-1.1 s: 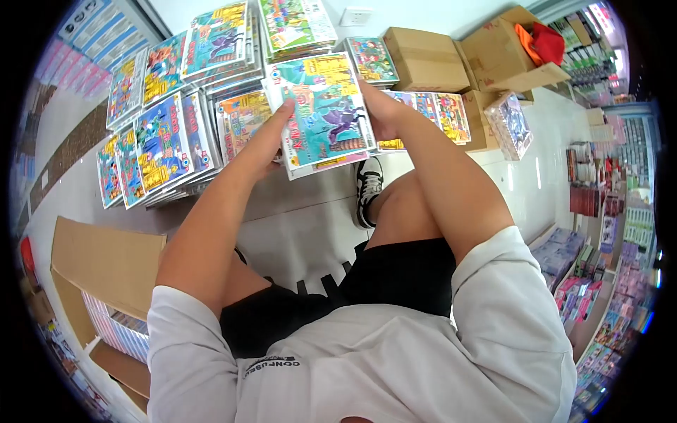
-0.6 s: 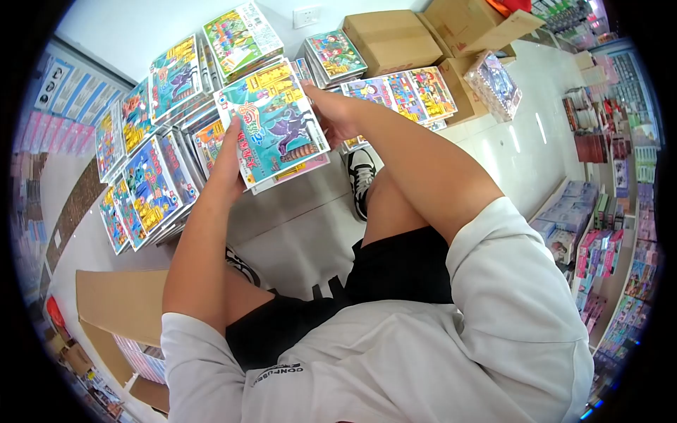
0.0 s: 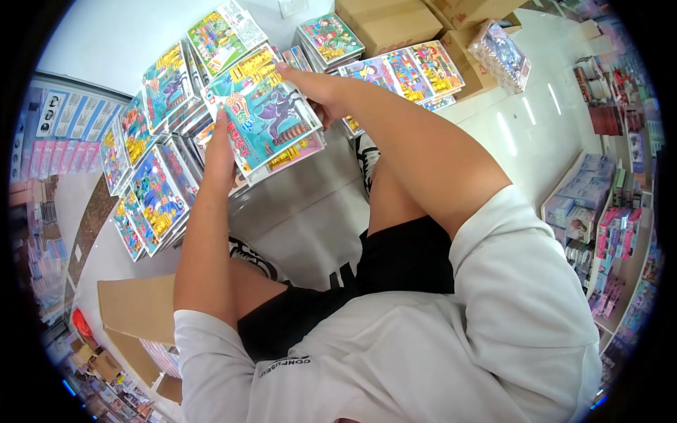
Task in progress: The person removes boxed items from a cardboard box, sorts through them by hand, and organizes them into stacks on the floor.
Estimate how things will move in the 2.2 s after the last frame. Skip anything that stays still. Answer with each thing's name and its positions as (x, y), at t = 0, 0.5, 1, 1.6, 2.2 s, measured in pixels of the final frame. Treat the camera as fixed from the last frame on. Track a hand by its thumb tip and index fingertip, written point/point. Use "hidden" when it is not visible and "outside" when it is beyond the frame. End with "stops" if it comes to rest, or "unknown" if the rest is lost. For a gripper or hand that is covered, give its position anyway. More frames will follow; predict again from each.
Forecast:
stack of teal cartoon-printed boxes: (262, 109) (260, 108) (258, 105) (260, 103) (268, 90)
left hand: (221, 111)/(239, 110) (275, 174)/(241, 129) (276, 161)/(250, 154) (271, 166)/(249, 159) (176, 361)/(163, 355)
right hand: (277, 66)/(280, 99) (277, 95)/(295, 107) (281, 114)/(305, 107) (284, 115)/(303, 113) (302, 45)/(307, 43)

